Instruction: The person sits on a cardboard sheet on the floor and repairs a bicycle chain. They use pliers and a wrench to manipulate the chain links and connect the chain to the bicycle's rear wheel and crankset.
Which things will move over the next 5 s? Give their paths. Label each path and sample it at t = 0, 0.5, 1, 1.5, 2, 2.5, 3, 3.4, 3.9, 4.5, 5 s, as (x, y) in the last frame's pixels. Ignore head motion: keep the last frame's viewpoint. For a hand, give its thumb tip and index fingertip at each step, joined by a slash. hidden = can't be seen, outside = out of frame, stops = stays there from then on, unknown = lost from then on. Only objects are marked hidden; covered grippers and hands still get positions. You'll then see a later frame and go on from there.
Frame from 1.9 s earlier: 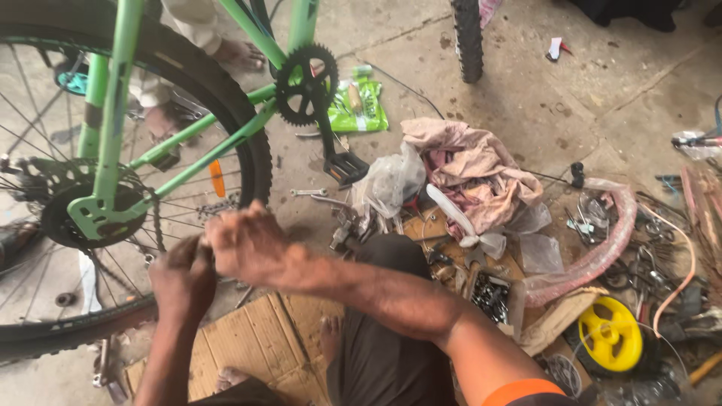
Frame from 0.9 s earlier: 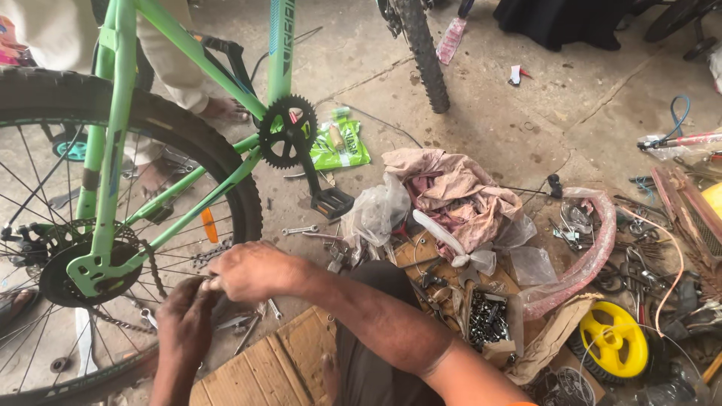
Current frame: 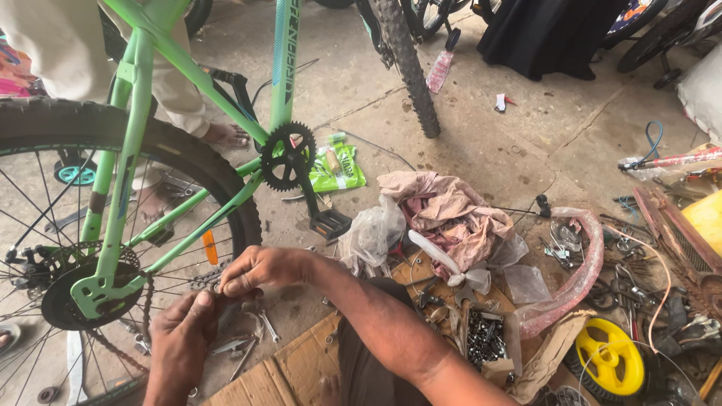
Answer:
bicycle chain: (148, 314) (156, 298) (161, 308) (157, 319) (161, 308) (163, 307) (161, 295) (151, 317) (156, 307) (164, 306) (162, 308)
left hand: (206, 294)/(219, 305) (205, 296)/(207, 294) (222, 300)/(218, 298) (230, 294)/(237, 281) (230, 299)/(232, 288) (236, 288)/(242, 294) (216, 280)/(213, 276) (217, 293)/(229, 299) (224, 285)/(235, 283) (238, 284)/(246, 278) (236, 287)/(243, 286)
right hand: (224, 293)/(220, 302) (226, 294)/(235, 290) (234, 290)/(238, 284) (239, 278)/(239, 275) (247, 288)/(245, 282) (252, 282)/(251, 280) (228, 278)/(237, 278) (233, 276)/(239, 287) (235, 285)/(231, 283) (254, 270)/(255, 272) (254, 278)/(253, 279)

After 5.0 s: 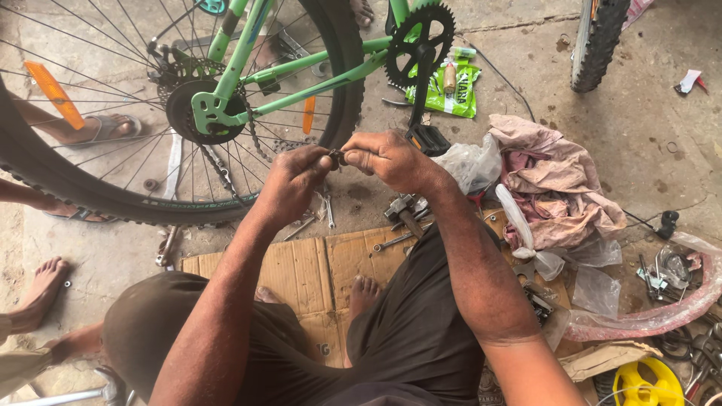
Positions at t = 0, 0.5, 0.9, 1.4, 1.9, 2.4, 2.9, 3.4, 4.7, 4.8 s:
left hand: (328, 159)/(333, 162) (312, 148)/(316, 147) (302, 146)/(306, 144) (331, 151)/(336, 157) (325, 158)/(320, 161) (325, 157)/(327, 157) (333, 157)/(335, 161) (319, 161)/(316, 164) (310, 144)/(318, 143) (308, 144)/(315, 140)
right hand: (347, 159)/(344, 160) (324, 148)/(325, 148) (318, 141)/(320, 142) (340, 149)/(338, 144) (333, 147)/(334, 148) (342, 154)/(339, 156) (346, 156)/(341, 159) (333, 159)/(338, 171) (323, 145)/(323, 143) (324, 143)/(323, 142)

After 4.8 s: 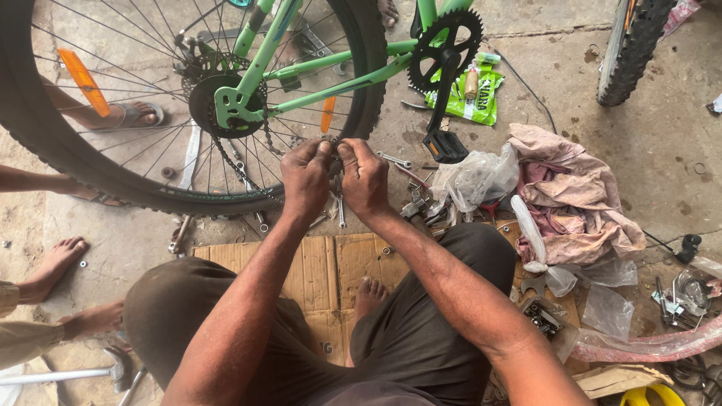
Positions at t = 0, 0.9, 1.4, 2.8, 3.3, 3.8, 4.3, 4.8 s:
bicycle chain: (274, 148) (287, 142) (291, 145) (317, 122) stops
left hand: (327, 144)/(334, 141) (338, 151)/(344, 154) (334, 154)/(333, 160) (345, 164)/(356, 154) (342, 162)/(355, 151) (344, 163)/(357, 153) (343, 162)/(353, 151) (347, 159)/(352, 163)
right hand: (342, 145)/(342, 143) (352, 153)/(350, 154) (347, 154)/(347, 148) (376, 158)/(371, 143) (376, 156)/(371, 144) (382, 153)/(375, 141) (373, 152)/(368, 141) (361, 163)/(356, 155)

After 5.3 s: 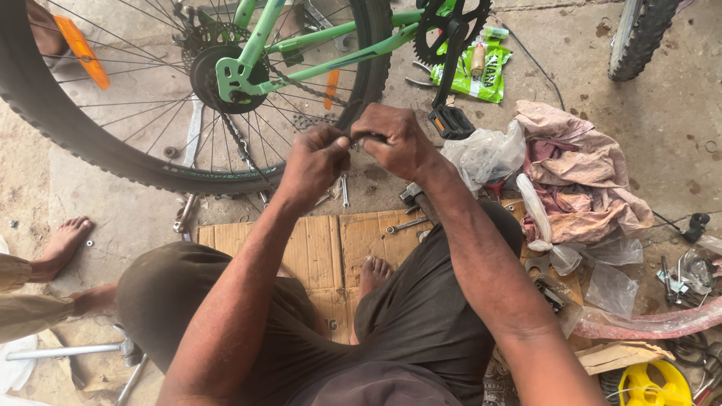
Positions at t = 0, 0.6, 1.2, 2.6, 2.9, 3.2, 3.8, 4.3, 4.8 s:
bicycle chain: (320, 96) (321, 97) (324, 97) (270, 175) (272, 173) (284, 173) (299, 131) (282, 94) (277, 103)
metal pliers: (425, 86) (425, 86) (425, 86) (425, 86) (431, 88) (432, 106) (544, 172) (428, 136) (386, 137)
left hand: (345, 139)/(349, 146) (341, 132)/(351, 132) (354, 124)/(361, 122) (294, 216)/(298, 213) (303, 215)/(306, 211) (314, 206)/(317, 203) (375, 138)/(381, 135) (338, 94)/(346, 91) (343, 101)/(350, 95)
right hand: (362, 140)/(356, 138) (367, 132)/(366, 125) (365, 125)/(365, 124) (403, 110)/(419, 94) (410, 113)/(424, 108) (435, 128)/(436, 135) (511, 187)/(513, 177) (394, 161)/(389, 164) (384, 180)/(369, 168)

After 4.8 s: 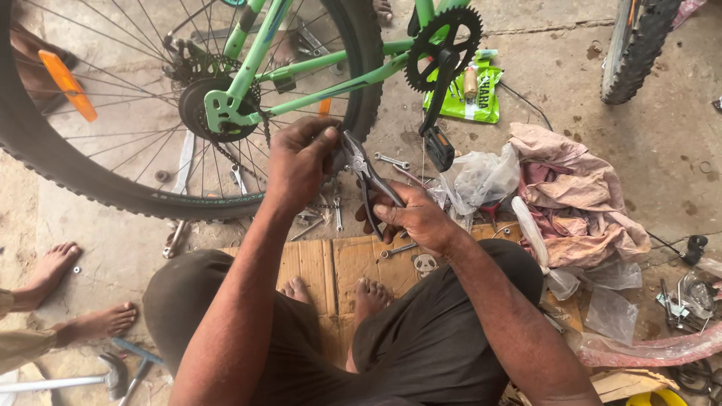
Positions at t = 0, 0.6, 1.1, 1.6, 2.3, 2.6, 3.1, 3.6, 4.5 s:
bicycle chain: (267, 133) (268, 135) (265, 106) (265, 132) (266, 131) (266, 131) (266, 129) (268, 137) (280, 164)
metal pliers: (370, 178) (370, 174) (385, 171) (347, 179) (357, 177) (358, 170) (364, 181) (370, 177) (387, 179)
left hand: (333, 131)/(341, 125) (334, 132)/(344, 129) (259, 97)/(264, 90) (327, 130)/(337, 124) (331, 132)/(340, 128) (319, 127)/(328, 128) (321, 136)/(331, 129) (337, 141)/(342, 136) (360, 158)/(361, 149)
right hand: (375, 209)/(361, 195) (377, 205)/(355, 192) (383, 193)/(375, 186) (369, 208)/(352, 188) (362, 213)/(356, 207) (368, 199)/(366, 201) (367, 209)/(358, 195) (375, 206)/(372, 175) (391, 203)/(394, 176)

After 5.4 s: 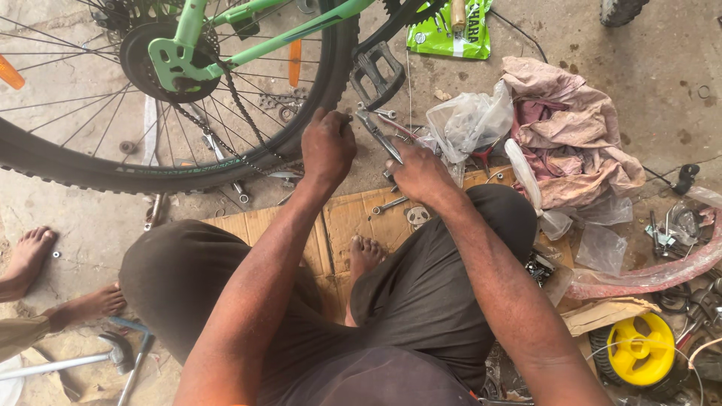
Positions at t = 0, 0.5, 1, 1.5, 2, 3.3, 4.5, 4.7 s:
bicycle chain: (255, 130) (256, 133) (257, 133) (256, 132) (264, 142) (271, 161) (299, 161) (293, 154)
metal pliers: (381, 138) (376, 147) (371, 155) (364, 155) (386, 165) (364, 174) stops
left hand: (344, 124)/(345, 121) (349, 129)/(350, 127) (345, 140)/(346, 140) (338, 141)/(339, 140) (330, 171)/(329, 172) (310, 195)/(311, 182) (386, 191)/(384, 187) (377, 182)/(377, 171)
right hand: (390, 163)/(393, 142) (385, 168)/(387, 141) (395, 178)/(394, 164) (387, 177)/(386, 171) (417, 172)/(407, 160) (382, 193)/(386, 192) (389, 190)/(386, 182) (391, 186)/(389, 180)

